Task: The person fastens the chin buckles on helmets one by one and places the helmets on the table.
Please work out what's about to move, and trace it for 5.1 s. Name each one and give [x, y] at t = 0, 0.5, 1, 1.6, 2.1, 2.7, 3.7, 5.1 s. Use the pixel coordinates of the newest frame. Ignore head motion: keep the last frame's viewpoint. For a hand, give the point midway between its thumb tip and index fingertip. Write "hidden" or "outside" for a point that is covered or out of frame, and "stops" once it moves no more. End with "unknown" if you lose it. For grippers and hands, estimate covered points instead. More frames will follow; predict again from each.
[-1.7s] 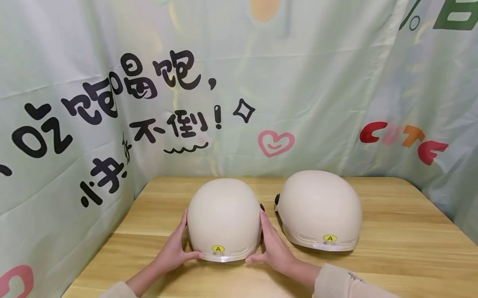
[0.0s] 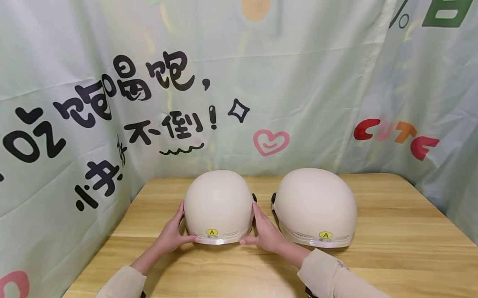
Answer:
left hand: [195, 220] [193, 210] [208, 202] [227, 204] [257, 217] [278, 222] [292, 220] [287, 213]
right hand: [250, 221] [271, 219] [308, 213] [343, 205] [354, 196] [356, 204] [356, 222] [356, 213]

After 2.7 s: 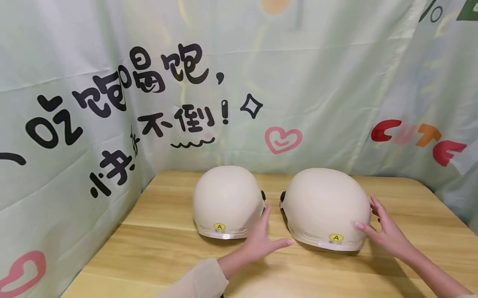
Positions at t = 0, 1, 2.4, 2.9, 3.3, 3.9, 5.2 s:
cream helmet: [326, 209] [327, 210] [325, 201] [327, 189] [326, 183] [328, 181] [327, 186]
left hand: [287, 221] [302, 220] [297, 213] [300, 198] [305, 198] [305, 187] [291, 172]
right hand: [371, 208] [369, 227] [370, 217] [372, 204] [372, 194] [374, 185] [369, 182]

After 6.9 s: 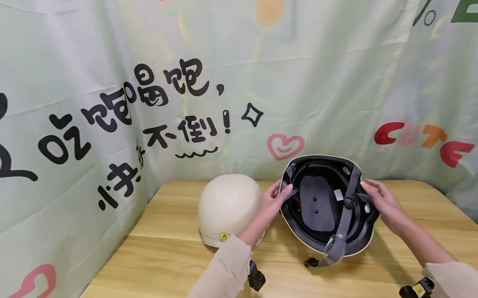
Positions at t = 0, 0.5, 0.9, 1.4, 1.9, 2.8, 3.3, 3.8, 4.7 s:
left hand: [291, 182] [294, 186] [294, 188] [292, 191] [287, 186] [306, 197] [316, 209] [320, 221] [319, 226]

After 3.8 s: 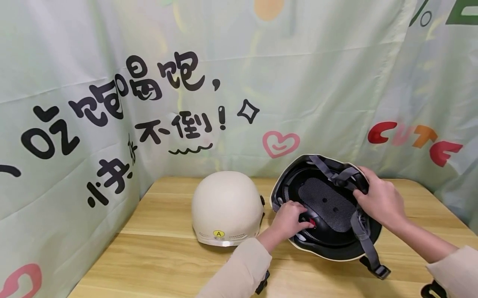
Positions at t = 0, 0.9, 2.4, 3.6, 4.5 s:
left hand: [314, 219] [314, 224] [308, 195] stops
right hand: [362, 180] [363, 183] [381, 215] [307, 236] [299, 243]

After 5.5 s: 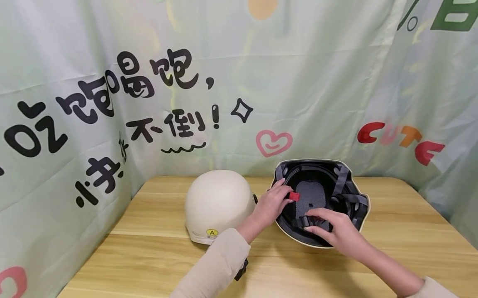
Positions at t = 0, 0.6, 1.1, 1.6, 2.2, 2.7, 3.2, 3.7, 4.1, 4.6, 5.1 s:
right hand: [311, 225] [319, 202] [317, 199] [316, 198] [318, 202] [318, 203] [316, 203] [314, 202] [303, 195] [308, 200] [316, 197]

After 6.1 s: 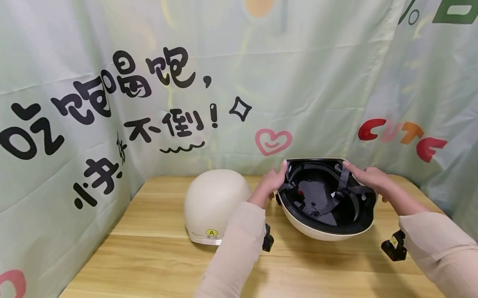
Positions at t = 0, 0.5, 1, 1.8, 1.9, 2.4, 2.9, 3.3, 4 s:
cream helmet: [326, 199] [327, 199] [324, 205] [319, 209] [318, 208] [316, 204] [315, 195] [314, 187] [312, 181]

